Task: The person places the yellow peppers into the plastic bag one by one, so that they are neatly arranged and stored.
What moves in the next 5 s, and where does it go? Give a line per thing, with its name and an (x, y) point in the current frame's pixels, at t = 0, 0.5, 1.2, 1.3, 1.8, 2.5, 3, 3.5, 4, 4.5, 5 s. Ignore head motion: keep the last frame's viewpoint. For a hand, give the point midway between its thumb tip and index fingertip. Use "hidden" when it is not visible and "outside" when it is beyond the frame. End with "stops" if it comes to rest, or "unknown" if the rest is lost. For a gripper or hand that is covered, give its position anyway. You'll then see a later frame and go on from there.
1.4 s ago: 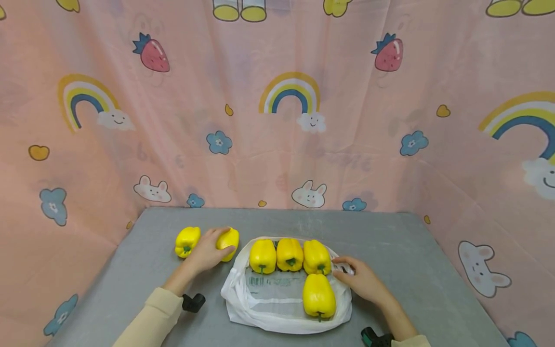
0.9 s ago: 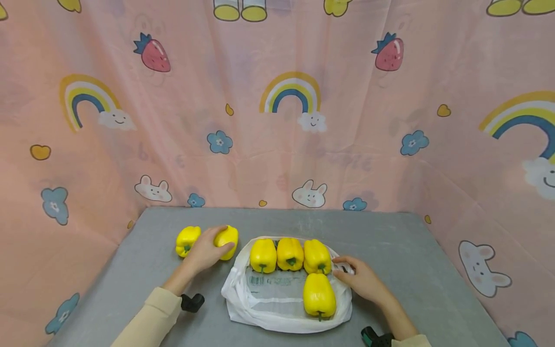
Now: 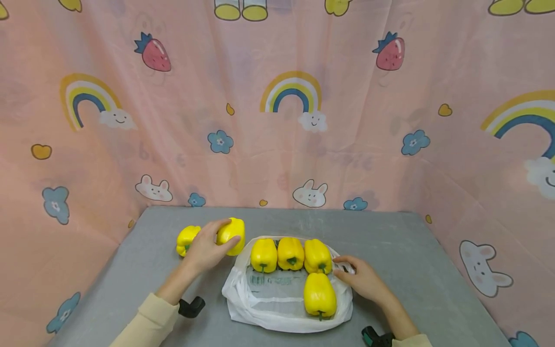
yellow bell pepper: (231, 236) (246, 241) (260, 252) (262, 256) (274, 270) (285, 287) stops
left hand: (244, 229) (259, 235) (273, 246) (276, 248) (289, 262) (299, 276) (301, 277) (299, 274) (285, 264) (266, 248) (249, 237)

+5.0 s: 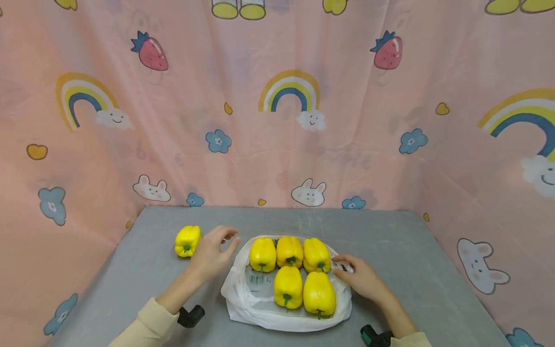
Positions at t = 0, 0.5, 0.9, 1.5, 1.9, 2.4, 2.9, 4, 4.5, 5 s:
yellow bell pepper: (188, 241) (188, 241) (188, 241) (188, 241) (189, 241) (189, 244) (195, 245) (222, 248) (235, 257) (247, 269)
left hand: (248, 237) (228, 227) (210, 223) (197, 224) (201, 227) (204, 233) (211, 234) (238, 240) (254, 247) (266, 259)

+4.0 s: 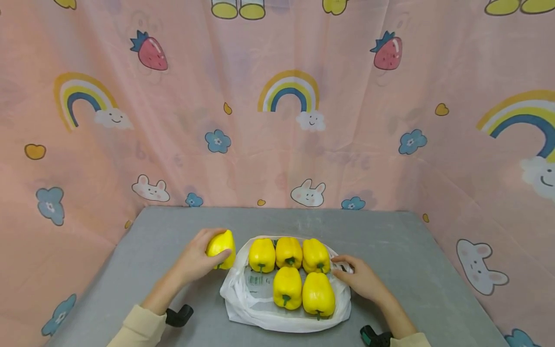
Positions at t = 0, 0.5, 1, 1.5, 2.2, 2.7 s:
yellow bell pepper: (221, 249) (234, 258) (246, 270) (254, 282) (257, 289) (258, 289)
left hand: (238, 240) (253, 248) (265, 259) (272, 270) (275, 277) (276, 276)

